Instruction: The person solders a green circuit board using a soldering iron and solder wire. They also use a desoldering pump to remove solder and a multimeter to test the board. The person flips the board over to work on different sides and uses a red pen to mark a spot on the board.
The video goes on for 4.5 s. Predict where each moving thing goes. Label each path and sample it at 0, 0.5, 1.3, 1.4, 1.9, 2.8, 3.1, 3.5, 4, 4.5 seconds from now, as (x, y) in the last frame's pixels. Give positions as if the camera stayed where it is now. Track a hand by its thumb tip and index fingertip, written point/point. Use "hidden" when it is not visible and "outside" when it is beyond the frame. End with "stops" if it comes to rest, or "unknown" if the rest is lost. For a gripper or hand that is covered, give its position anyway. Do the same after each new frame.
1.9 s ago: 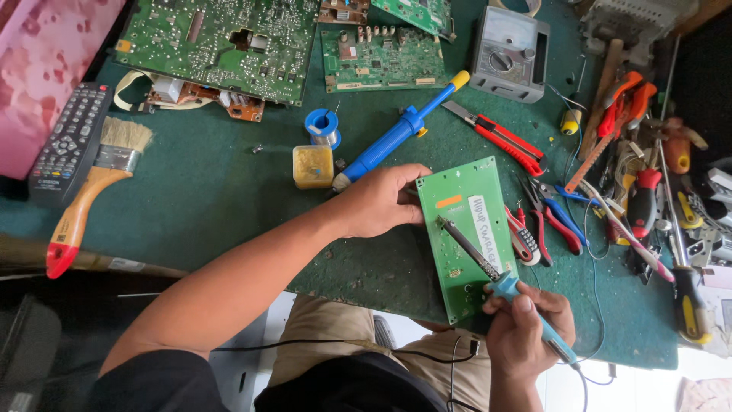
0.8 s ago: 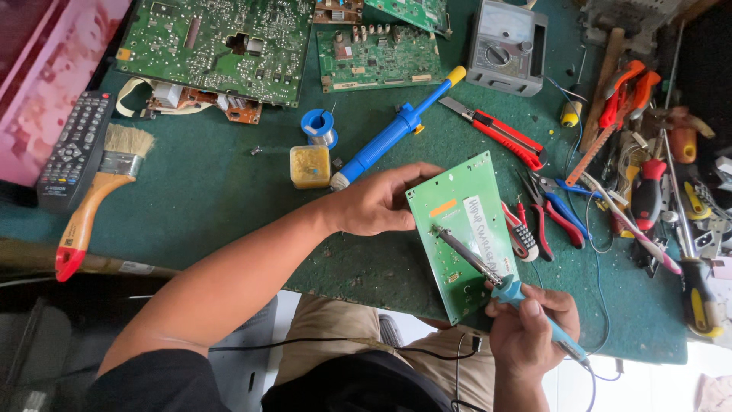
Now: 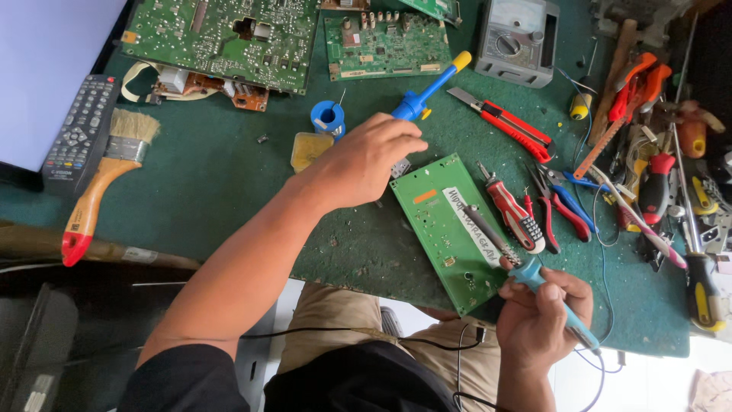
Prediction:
green circuit board with white handwritten label: (455, 233) (455, 233) (449, 222) (454, 218) (480, 214) (398, 248) (442, 251) (450, 257) (470, 252) (440, 202)
soldering iron with light blue handle: (528, 274) (625, 264) (493, 209) (494, 206) (531, 230) (613, 206) outside (591, 213) (603, 254) (543, 244)
blue and yellow desoldering pump: (407, 110) (416, 95) (372, 165) (372, 172) (404, 164) (458, 168) (514, 172) (346, 249) (368, 223) (386, 202)
screwdriver with American flag handle: (511, 212) (511, 212) (511, 212) (511, 212) (527, 212) (541, 212) (643, 221) (617, 225) stops
left hand: (388, 158)/(421, 146) (409, 109)/(405, 89) (387, 167)/(390, 161) (397, 188)/(391, 168) (446, 190)/(417, 156) (446, 202)/(457, 166) (486, 191)/(499, 168) (362, 269)/(351, 235) (392, 247)/(385, 217) (414, 219)/(403, 194)
right hand: (553, 290)/(550, 279) (625, 282)/(634, 273) (441, 282)/(476, 225) (449, 274)/(482, 219) (444, 261)/(521, 240) (550, 235)/(597, 213) (646, 243)/(728, 246) (548, 241)/(587, 232) (547, 275)/(589, 269) (494, 265)/(531, 253)

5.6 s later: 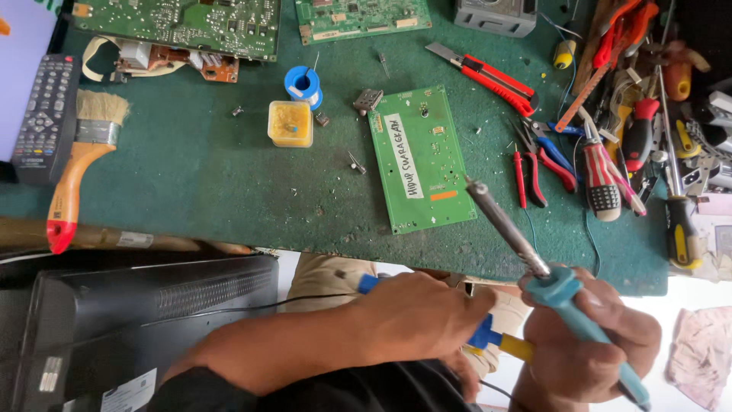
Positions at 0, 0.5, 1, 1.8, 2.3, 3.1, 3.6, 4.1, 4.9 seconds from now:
soldering iron with light blue handle: (556, 288) (696, 279) (552, 238) (519, 221) (520, 223) (515, 220) (512, 219) (512, 220) (587, 242)
blue and yellow desoldering pump: (463, 326) (433, 203) (468, 24) (442, 60) (451, 71) (447, 71) (450, 74) (451, 74) (425, 30)
left hand: (469, 397)/(468, 296) (428, 235)/(421, 196) (479, 38)/(494, 0) (442, 77)/(468, 26) (453, 100)/(468, 43) (445, 94)/(474, 45) (449, 98)/(477, 53) (451, 97)/(477, 54) (435, 54)/(461, 15)
right hand: (599, 322)/(574, 293) outside/(711, 283) (563, 248)/(573, 244) (530, 225)/(539, 228) (531, 229)/(540, 230) (525, 225)/(534, 226) (525, 221)/(530, 221) (525, 222)/(531, 222) (602, 253)/(601, 246)

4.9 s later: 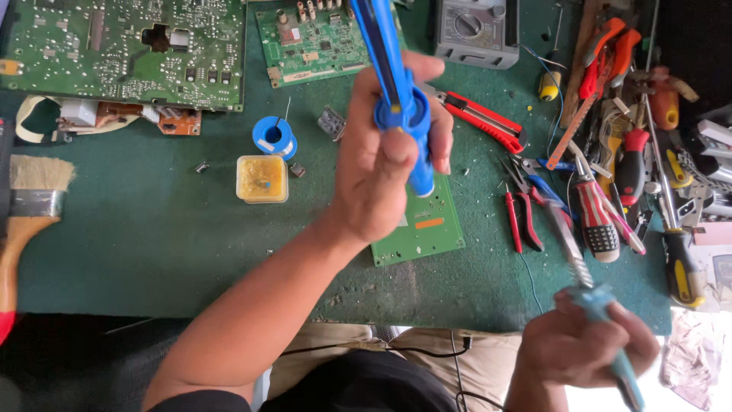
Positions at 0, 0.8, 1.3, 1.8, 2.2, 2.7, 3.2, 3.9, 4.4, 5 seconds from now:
soldering iron with light blue handle: (592, 300) (594, 277) (522, 283) (494, 292) (491, 294) (512, 276) (506, 275) (543, 272) outside outside
blue and yellow desoldering pump: (401, 112) (456, 295) (338, 89) (357, 90) (369, 90) (345, 89) (351, 80) (343, 74) (311, 63) (297, 59)
left hand: (415, 150)/(444, 88) (463, 367)/(448, 285) (337, 55)/(362, 74) (368, 72)/(389, 73) (378, 81)/(405, 76) (343, 56)/(363, 71) (362, 61)/(378, 56) (344, 46)/(363, 58) (277, 44)/(344, 38) (249, 14)/(317, 18)
right hand: (610, 315)/(607, 304) (623, 301)/(621, 299) (546, 296)/(553, 293) (514, 302)/(520, 301) (512, 305)/(519, 303) (530, 290)/(537, 287) (521, 287)/(528, 283) (566, 289)/(571, 285) outside (581, 32)/(568, 5)

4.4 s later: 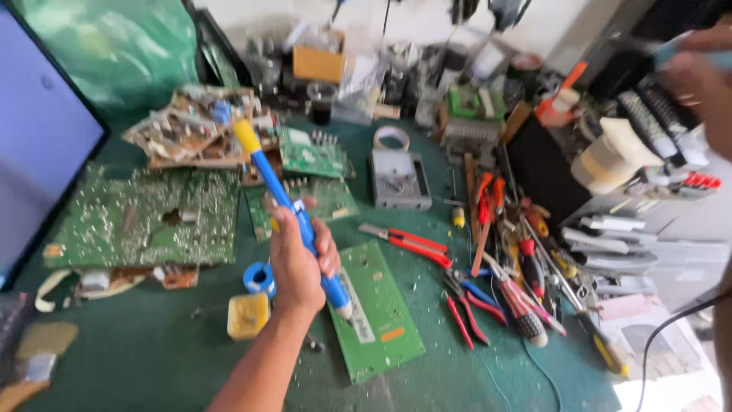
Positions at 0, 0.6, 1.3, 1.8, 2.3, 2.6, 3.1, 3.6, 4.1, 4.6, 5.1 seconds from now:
green circuit board with white handwritten label: (372, 310) (372, 310) (372, 310) (372, 310) (378, 303) (374, 293) (379, 303) (372, 303) (367, 302) (367, 295) (367, 295)
soldering iron with light blue handle: (677, 50) (466, 161) (463, 174) stops
blue and yellow desoldering pump: (295, 220) (285, 218) (201, 213) (169, 330) (180, 321) stops
red test probe with blue wire: (460, 323) (460, 323) (460, 323) (460, 323) (455, 299) (449, 295) (450, 297) (446, 284) (438, 291) (435, 297) (434, 302)
left hand: (275, 212)/(315, 204) (257, 197)/(297, 194) (224, 230)/(205, 213) (187, 349)/(153, 312) (363, 312)/(370, 287) (375, 295)/(374, 253) (381, 295)/(356, 244) (388, 359)/(381, 268) (395, 361)/(384, 263) stops
right hand: (674, 56)/(675, 38) (471, 179)/(457, 165) (543, 325)/(544, 315) outside (461, 320)/(471, 308) (452, 312)/(465, 308) (470, 300)/(448, 288) (439, 276)/(430, 277) (422, 289)/(420, 285) (415, 296)/(414, 294) (415, 300)/(413, 299)

